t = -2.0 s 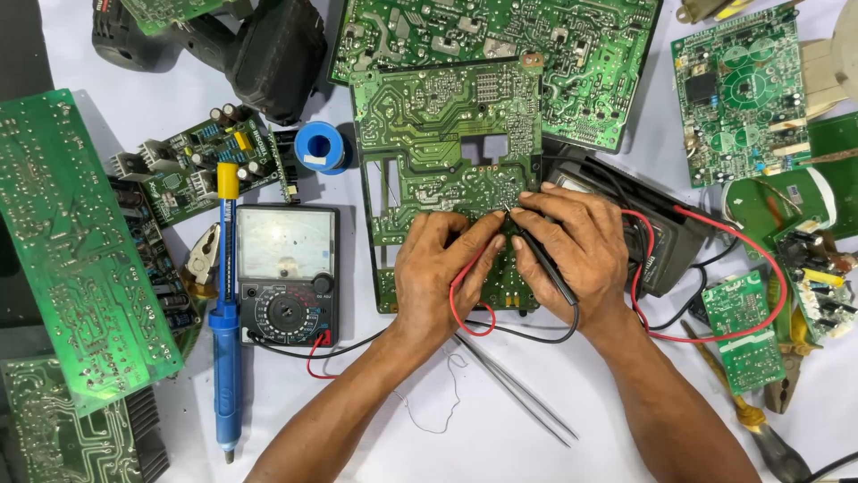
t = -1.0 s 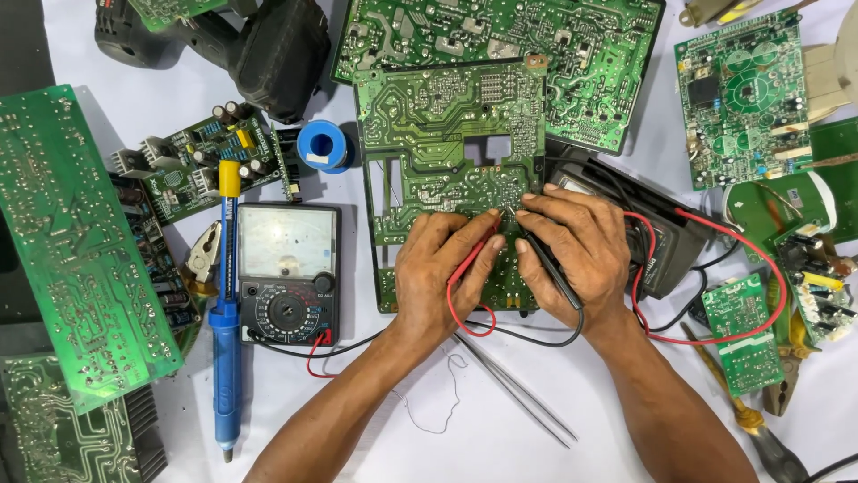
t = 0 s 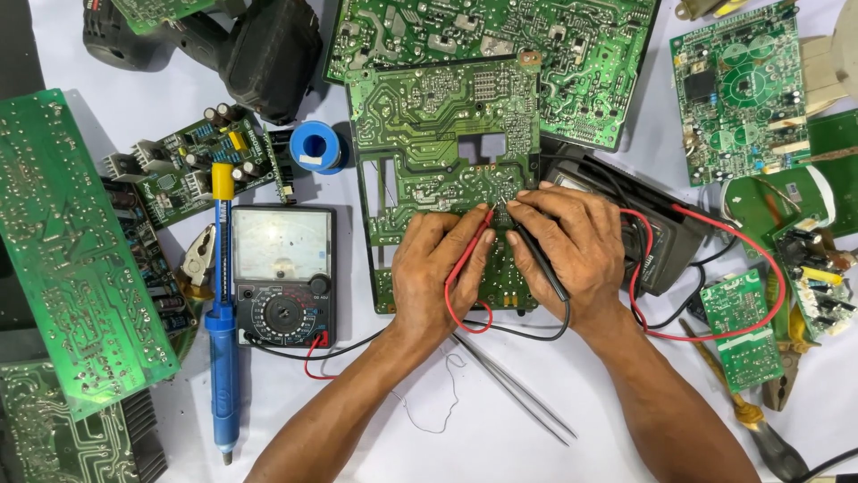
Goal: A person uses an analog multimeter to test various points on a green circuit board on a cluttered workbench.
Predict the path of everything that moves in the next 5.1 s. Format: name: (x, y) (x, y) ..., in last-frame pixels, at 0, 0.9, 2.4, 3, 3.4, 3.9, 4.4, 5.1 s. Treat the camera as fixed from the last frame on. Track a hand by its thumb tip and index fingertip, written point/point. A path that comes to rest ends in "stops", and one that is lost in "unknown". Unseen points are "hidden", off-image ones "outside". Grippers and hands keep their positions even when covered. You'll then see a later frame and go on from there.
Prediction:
red multimeter probe: (473, 243) (457, 250) (462, 254) stops
black multimeter probe: (539, 256) (540, 263) (541, 270) (541, 269) (541, 270) (537, 270) (547, 274) (548, 273)
right hand: (511, 227)/(508, 207) (509, 235)/(509, 216) (505, 242)/(502, 223) (506, 242)/(503, 223) (505, 243)/(502, 224) (504, 243)/(510, 226) (507, 248)/(508, 235) (510, 247)/(512, 236)

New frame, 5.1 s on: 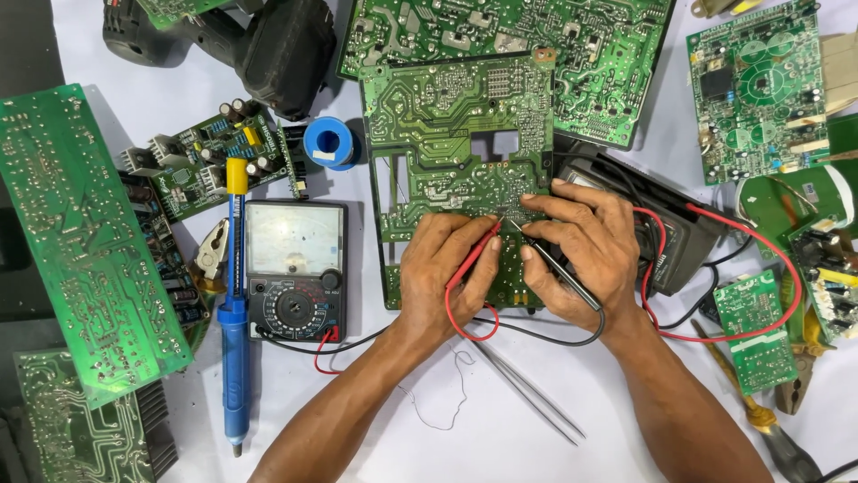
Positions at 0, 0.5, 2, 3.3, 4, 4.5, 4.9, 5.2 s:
red multimeter probe: (476, 252) (465, 251) (465, 252) (466, 251) (456, 250) stops
black multimeter probe: (560, 271) (548, 271) (536, 268) (531, 269) stops
left hand: (495, 238)/(497, 219) (484, 236)/(485, 217) (484, 236)/(486, 217) (486, 234)/(488, 215) (474, 234)/(473, 215) stops
right hand: (523, 244)/(524, 234) (514, 240)/(518, 224) (505, 243)/(504, 223) (505, 243)/(500, 223) (501, 245)/(499, 221) (500, 242)/(494, 221) stops

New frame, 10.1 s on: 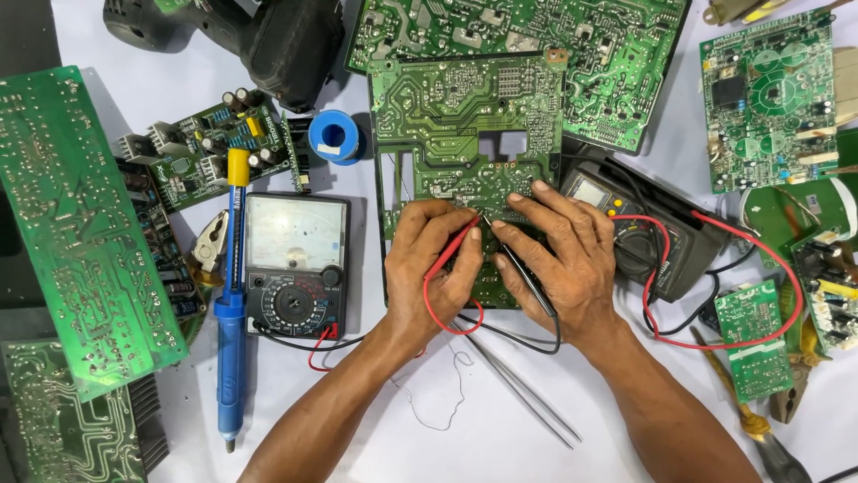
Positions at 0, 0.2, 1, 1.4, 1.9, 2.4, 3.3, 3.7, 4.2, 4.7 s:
red multimeter probe: (452, 246) (454, 245) (457, 249) (463, 247) (463, 247) (459, 245) (471, 247) stops
black multimeter probe: (526, 275) (530, 274) (539, 275) (537, 273) (537, 274) (535, 275) (550, 259) (552, 253) (546, 258) (558, 263)
left hand: (473, 229)/(476, 215) (477, 229)/(479, 215) (484, 234)/(486, 217) (486, 229)/(488, 212) (487, 229)/(490, 212) (482, 228)/(487, 211) (494, 231)/(497, 207) (493, 229)/(499, 205) (492, 225)/(494, 199) (492, 224)/(494, 198)
right hand: (497, 252)/(492, 227) (501, 253)/(497, 227) (509, 250)/(507, 226) (507, 250)/(505, 226) (506, 249)/(504, 225) (504, 249)/(504, 227) (515, 231)/(516, 210) (518, 231)/(517, 212) (516, 230)/(515, 209) (528, 233)/(530, 211)

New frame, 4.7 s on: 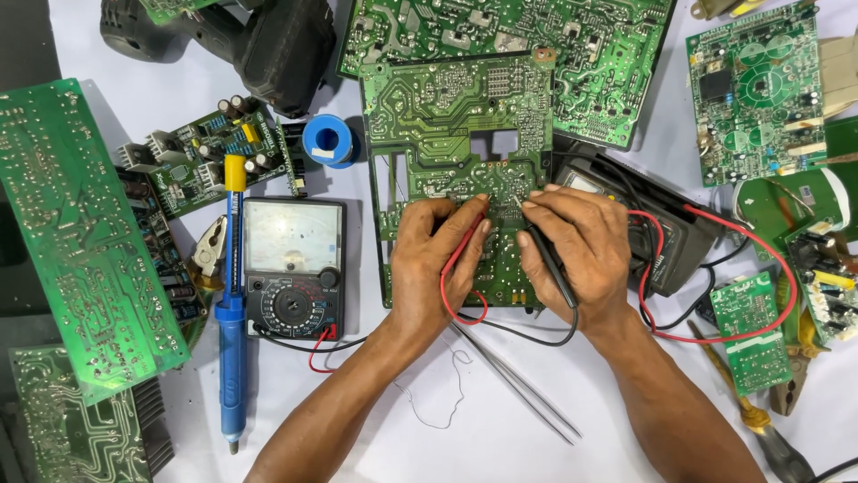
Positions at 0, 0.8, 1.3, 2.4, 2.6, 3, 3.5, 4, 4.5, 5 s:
red multimeter probe: (465, 240) (483, 236) (480, 240) (487, 239) (489, 240) (486, 242) (489, 242) (484, 239) (492, 242) (492, 241)
left hand: (484, 223)/(485, 197) (506, 217)/(508, 197) (505, 219)/(508, 200) (513, 220)/(516, 199) (514, 219)/(518, 197) (515, 222)/(518, 200) (515, 222)/(519, 201) (511, 221)/(512, 198) (519, 223)/(521, 204) (520, 223)/(523, 200)

